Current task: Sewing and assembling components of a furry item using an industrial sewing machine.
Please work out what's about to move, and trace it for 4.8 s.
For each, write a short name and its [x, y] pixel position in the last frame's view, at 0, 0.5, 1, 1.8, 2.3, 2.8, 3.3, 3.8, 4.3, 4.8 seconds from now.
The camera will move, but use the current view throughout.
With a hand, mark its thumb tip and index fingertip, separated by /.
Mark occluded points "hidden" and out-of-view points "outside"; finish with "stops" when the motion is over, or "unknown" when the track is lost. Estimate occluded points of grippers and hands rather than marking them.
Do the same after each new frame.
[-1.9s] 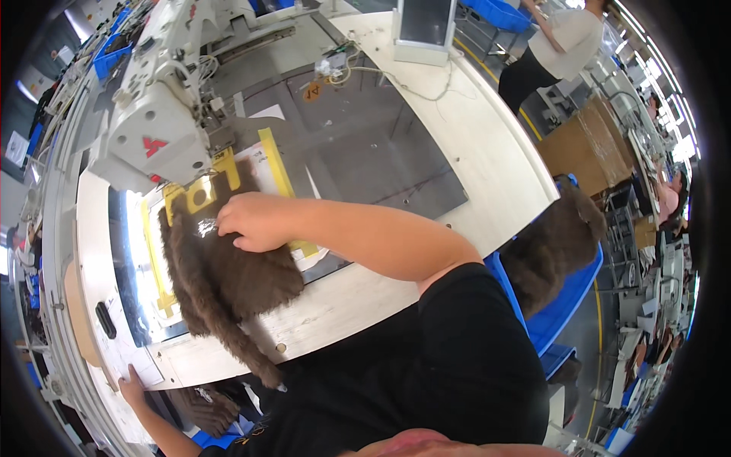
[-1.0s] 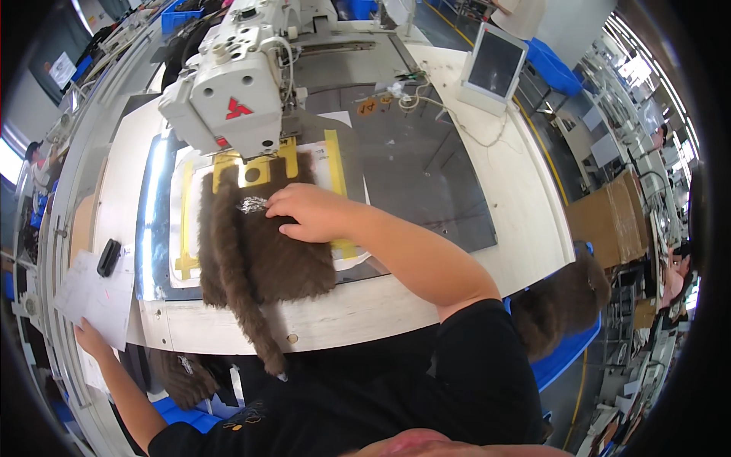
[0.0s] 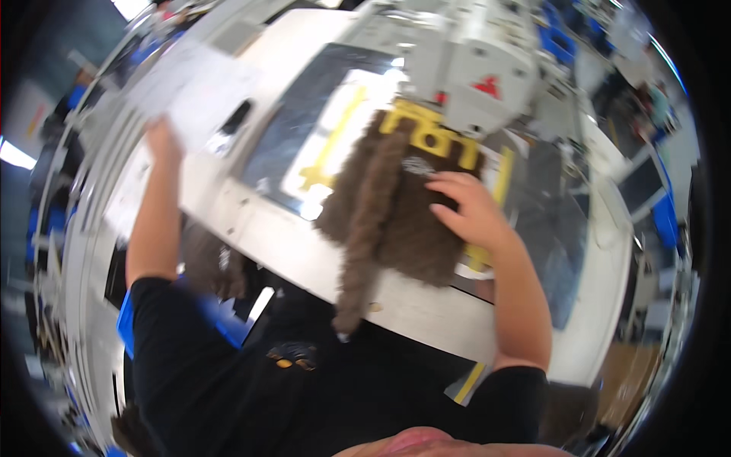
white printed paper sheet: [192, 91] [243, 73] [253, 78] [196, 145] [155, 107] [165, 157] [198, 145] [216, 134] stops
long brown fur strap: [368, 223] [368, 223] [368, 223] [368, 223] [368, 223] [368, 223] [368, 223] [366, 215] [461, 208] [462, 217]
left hand: [156, 121]/[155, 118] [222, 93]/[218, 79] [233, 107]/[235, 95] [154, 166]/[159, 159] [123, 138]/[127, 136] [134, 180]/[136, 179] [173, 166]/[160, 164] [348, 284]/[374, 278] [445, 228]/[472, 197] [448, 247]/[470, 202]

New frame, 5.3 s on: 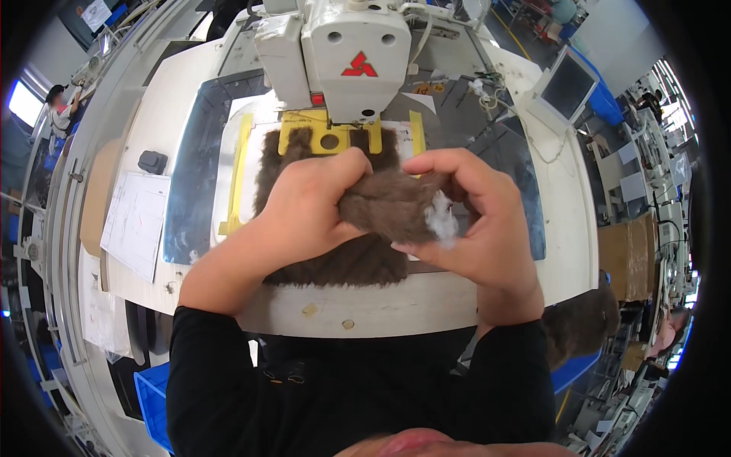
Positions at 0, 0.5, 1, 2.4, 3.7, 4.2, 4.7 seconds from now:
long brown fur strap: [375, 206] [378, 221] [378, 243] [381, 247] [364, 228] [359, 230] [358, 233]
left hand: [381, 224]/[366, 189] [386, 232]/[371, 193] [365, 238]/[375, 221] [377, 257]/[378, 235] [345, 184]/[363, 168] [347, 177]/[356, 165] [344, 173]/[353, 161]
right hand: [396, 236]/[407, 177] [392, 241]/[409, 209] [368, 268]/[377, 213] [380, 275]/[392, 228] [366, 139]/[374, 138] [366, 140]/[373, 125] [369, 144]/[374, 130]

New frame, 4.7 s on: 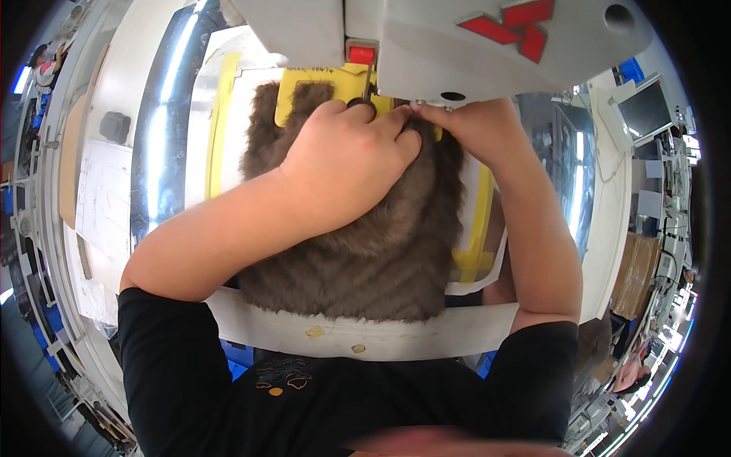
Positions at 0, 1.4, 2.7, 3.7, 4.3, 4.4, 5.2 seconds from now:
long brown fur strap: [383, 228] [379, 209] [382, 223] [384, 225] [389, 223] [388, 224] [414, 224]
left hand: [378, 153]/[394, 135] [374, 149]/[385, 135] [378, 151]/[388, 131] [382, 149]/[395, 131] [389, 147]/[392, 136] [389, 146]/[392, 135] [377, 184]/[408, 149]
right hand: [419, 111]/[427, 89] [420, 98]/[422, 89] [439, 145]/[427, 128] [443, 141]/[436, 140] [450, 130]/[423, 111] stops

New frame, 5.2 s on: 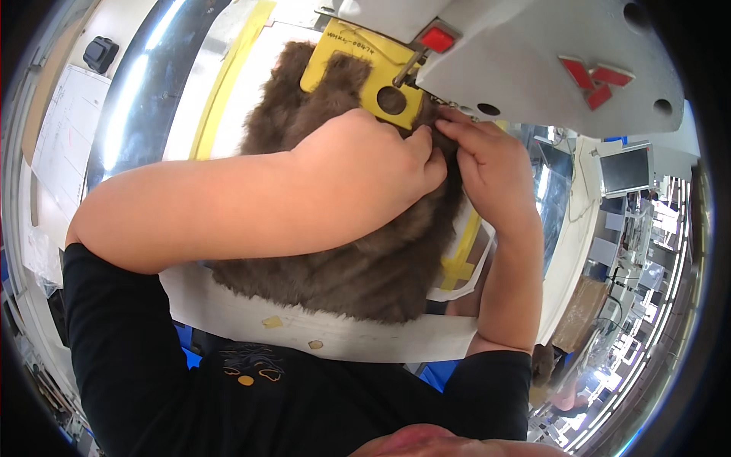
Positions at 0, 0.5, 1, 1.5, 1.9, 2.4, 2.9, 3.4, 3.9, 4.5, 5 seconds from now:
brown fur panel: [348, 268] [340, 267] [333, 249] [339, 246] [333, 243] [352, 237] [352, 242] [348, 261] [350, 267] [345, 264] [418, 274]
long brown fur strap: [405, 226] [412, 218] [408, 206] [410, 204] [388, 201] [381, 194] [373, 206] [368, 229] [369, 235] [365, 229] [441, 233]
left hand: [379, 179]/[418, 151] [370, 180]/[417, 144] [377, 161]/[418, 126] [370, 154]/[410, 120] [373, 140]/[405, 111] [381, 123]/[397, 113] [377, 128]/[396, 118] [365, 152]/[395, 138] [371, 160]/[410, 144] [360, 157]/[405, 137] [409, 244]/[413, 214]
right hand: [462, 145]/[442, 123] [467, 139]/[442, 118] [473, 124]/[465, 111] [470, 111]/[471, 113] [464, 150]/[451, 122] [450, 150]/[430, 123] [446, 153]/[428, 129] [441, 166]/[421, 153] [450, 171]/[430, 158] [446, 171]/[422, 157] [492, 172]/[477, 164]

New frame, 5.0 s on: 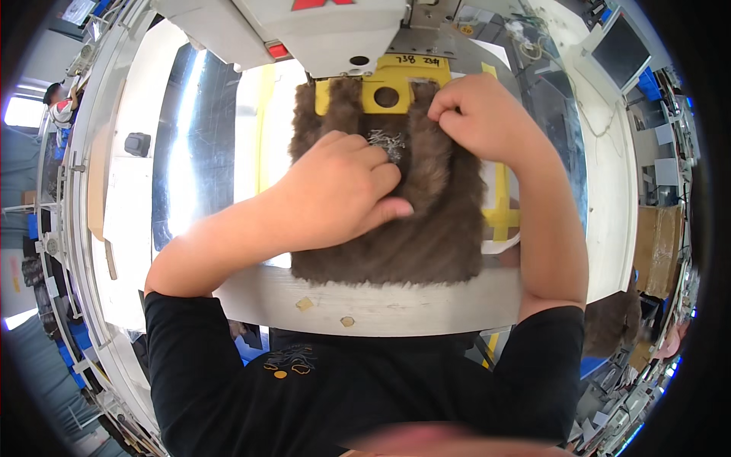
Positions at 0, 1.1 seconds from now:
brown fur panel: [394, 228] [382, 260]
long brown fur strap: [420, 189] [420, 319]
left hand: [389, 207]/[382, 179] [377, 338]/[381, 311]
right hand: [448, 114]/[437, 115] [459, 251]/[458, 244]

